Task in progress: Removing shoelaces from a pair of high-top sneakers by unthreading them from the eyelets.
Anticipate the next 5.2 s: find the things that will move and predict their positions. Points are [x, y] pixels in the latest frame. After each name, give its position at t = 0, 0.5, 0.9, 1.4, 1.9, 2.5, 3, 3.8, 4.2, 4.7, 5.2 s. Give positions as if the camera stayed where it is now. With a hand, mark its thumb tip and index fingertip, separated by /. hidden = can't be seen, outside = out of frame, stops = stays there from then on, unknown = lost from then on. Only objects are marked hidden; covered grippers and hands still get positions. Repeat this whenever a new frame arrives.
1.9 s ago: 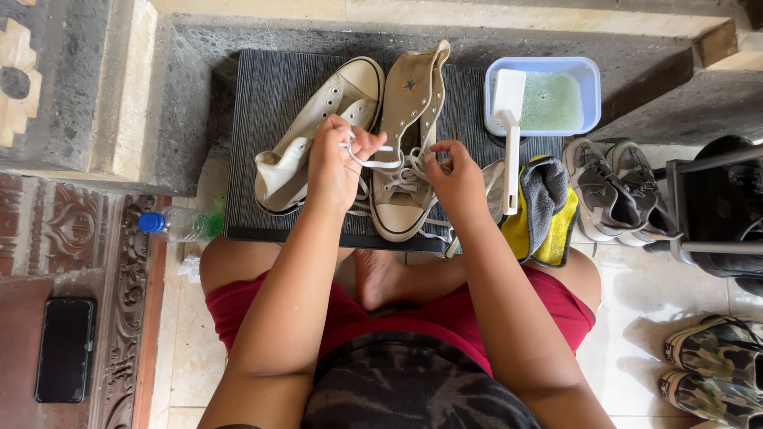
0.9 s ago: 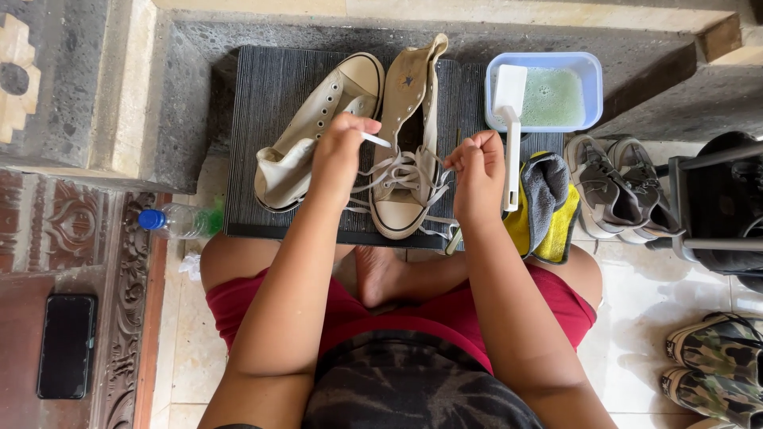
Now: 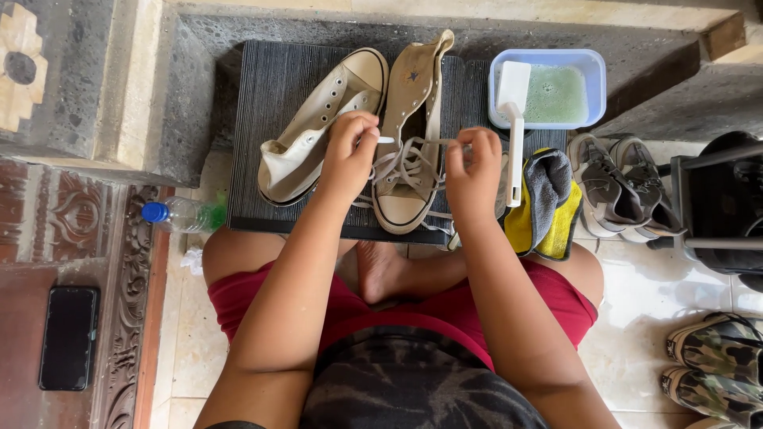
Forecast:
white shoelace: [408, 160] [409, 161] [407, 163] [423, 161] [412, 163] [389, 157] [392, 174] [412, 178] stops
left hand: [374, 129]/[377, 133] [364, 116]/[363, 135] [387, 155]/[367, 150] [401, 168]/[379, 172] [391, 171]/[373, 152] [437, 211]/[433, 203] [453, 264]/[438, 252] [399, 156]/[393, 160] [402, 158]/[395, 166] [399, 171]/[390, 176] [395, 163]/[386, 170]
right hand: [460, 144]/[455, 148] [471, 140]/[469, 144] [435, 152]/[457, 144] [470, 148]/[459, 148] [427, 174]/[437, 168] [391, 168]/[397, 157] [382, 163]/[374, 155] [422, 166]/[422, 171] [425, 171]/[424, 175] [419, 160]/[424, 167] [423, 179]/[416, 189]

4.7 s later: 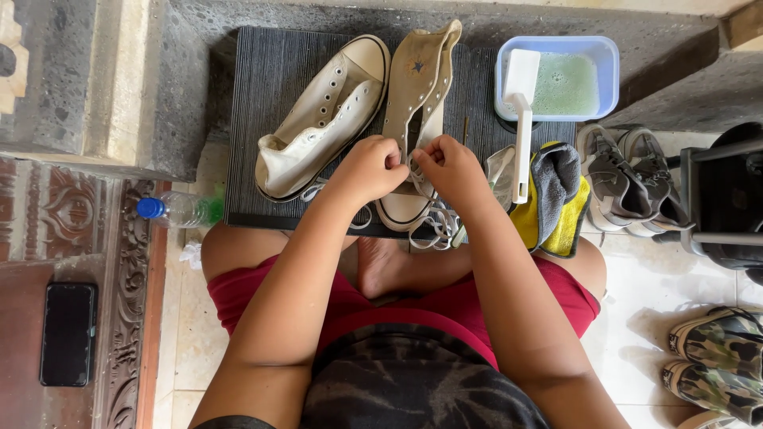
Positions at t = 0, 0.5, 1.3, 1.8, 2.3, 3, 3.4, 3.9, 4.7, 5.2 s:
white shoelace: [416, 175] [415, 176] [412, 178] [415, 177] [413, 172] [400, 170] [410, 169] [408, 169] [404, 164] [405, 172]
left hand: [402, 169]/[392, 174] [398, 160]/[389, 167] [395, 164]/[387, 174] [391, 163]/[379, 178] [364, 147]/[373, 149] [340, 137]/[355, 143] [371, 139]/[357, 141] [376, 143]/[370, 158] [385, 153]/[360, 144] [384, 156]/[373, 165]
right hand: [422, 156]/[427, 163] [426, 177]/[419, 187] [422, 181]/[418, 189] [431, 161]/[430, 161] [475, 152]/[478, 152] [440, 157]/[441, 157] [495, 130]/[486, 134] [433, 163]/[442, 157] [442, 150]/[465, 115] [459, 150]/[460, 155]

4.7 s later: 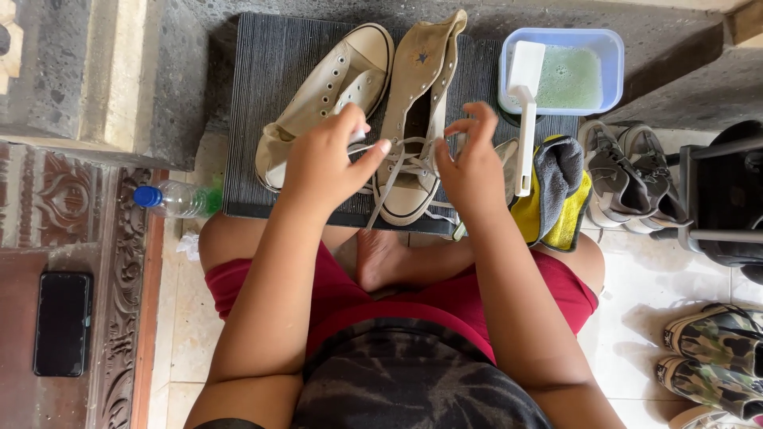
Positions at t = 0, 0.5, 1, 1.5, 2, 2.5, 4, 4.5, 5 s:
left hand: [386, 145]/[361, 135] [385, 148]/[373, 157] [353, 118]/[353, 139] [396, 136]/[375, 140] [375, 166]/[366, 162] [379, 204]/[359, 184] [389, 164]/[385, 161] [395, 165]/[397, 162] [398, 152]/[399, 155]
right hand: [443, 143]/[467, 108] [460, 143]/[461, 148] [419, 168]/[432, 152] [424, 167]/[429, 166] [431, 177]/[438, 182] [425, 176]/[426, 202] [431, 164]/[431, 160] [421, 163]/[423, 167] [425, 158]/[424, 167]

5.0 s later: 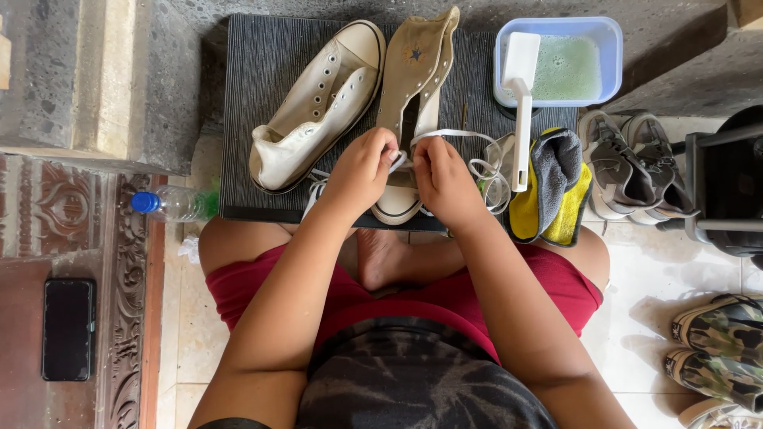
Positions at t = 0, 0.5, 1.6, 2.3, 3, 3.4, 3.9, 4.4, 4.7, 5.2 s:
white shoelace: [405, 157] [410, 154] [395, 163] [415, 164] [409, 175] stops
left hand: [392, 149]/[392, 152] [387, 160]/[372, 162] [357, 135]/[349, 149] [390, 148]/[395, 150] [379, 136]/[375, 144] [369, 172]/[368, 178] [331, 116]/[331, 126] [384, 169]/[376, 164] [367, 129]/[362, 146] [363, 125]/[365, 147]
right hand: [420, 154]/[418, 163] [420, 160]/[431, 160] [427, 162]/[434, 164] [463, 141]/[455, 147] [451, 144]/[459, 164] [442, 166]/[451, 167] [478, 141]/[464, 154] [470, 139]/[490, 138] [450, 162]/[481, 146] [463, 152]/[463, 162]

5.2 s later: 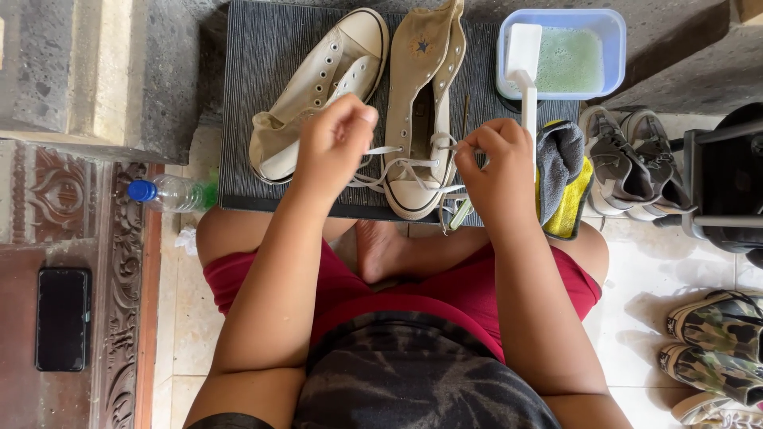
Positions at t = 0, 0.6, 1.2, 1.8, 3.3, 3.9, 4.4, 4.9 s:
white shoelace: [414, 161] [418, 162] [411, 161] [422, 152] [383, 161] [390, 130] [424, 140] [426, 164]
left hand: [367, 114]/[369, 136] [388, 146]/[378, 151] [388, 173]/[376, 163] [407, 157]/[416, 122] [346, 168]/[361, 160] [263, 120]/[279, 98] [240, 110]/[253, 81] [341, 130]/[353, 97]
right hand: [467, 144]/[466, 154] [471, 131]/[474, 145] [459, 161]/[473, 143] [484, 139]/[483, 139] [455, 144]/[441, 134] [574, 131]/[549, 141] outside/[748, 194] [512, 122]/[538, 99]

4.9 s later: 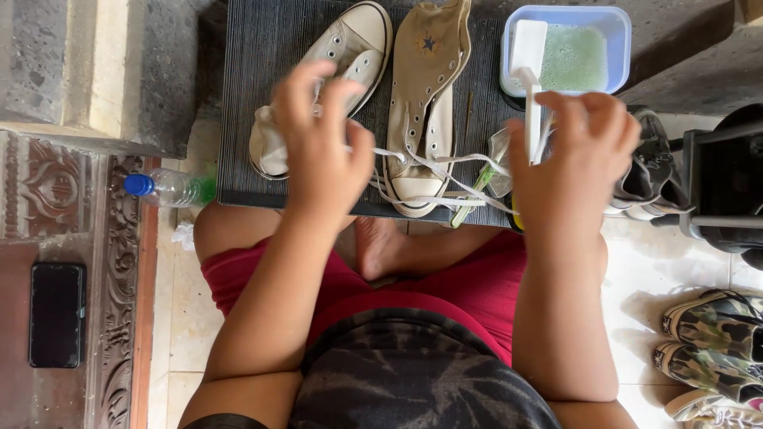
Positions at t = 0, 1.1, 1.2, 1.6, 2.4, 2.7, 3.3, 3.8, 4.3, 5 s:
white shoelace: [429, 161] [417, 166] [415, 166] [412, 164] [409, 164] [408, 163] [404, 160] [407, 158] [441, 150] [478, 122]
left hand: [344, 126]/[357, 92] [436, 210]/[415, 137] [436, 209]/[415, 138] [427, 211]/[414, 139] [432, 204]/[412, 138] [432, 207]/[412, 140] [427, 199]/[404, 141] [433, 190]/[396, 136] [424, 196]/[396, 131] [434, 150]/[439, 139]
right hand: [517, 120]/[544, 97] [422, 177]/[428, 166] [421, 177]/[426, 167] [420, 175]/[425, 161] [423, 170]/[423, 149] [415, 147]/[424, 155] [414, 164]/[419, 163] [409, 155]/[404, 150] [464, 160]/[480, 148] [508, 162]/[540, 109]

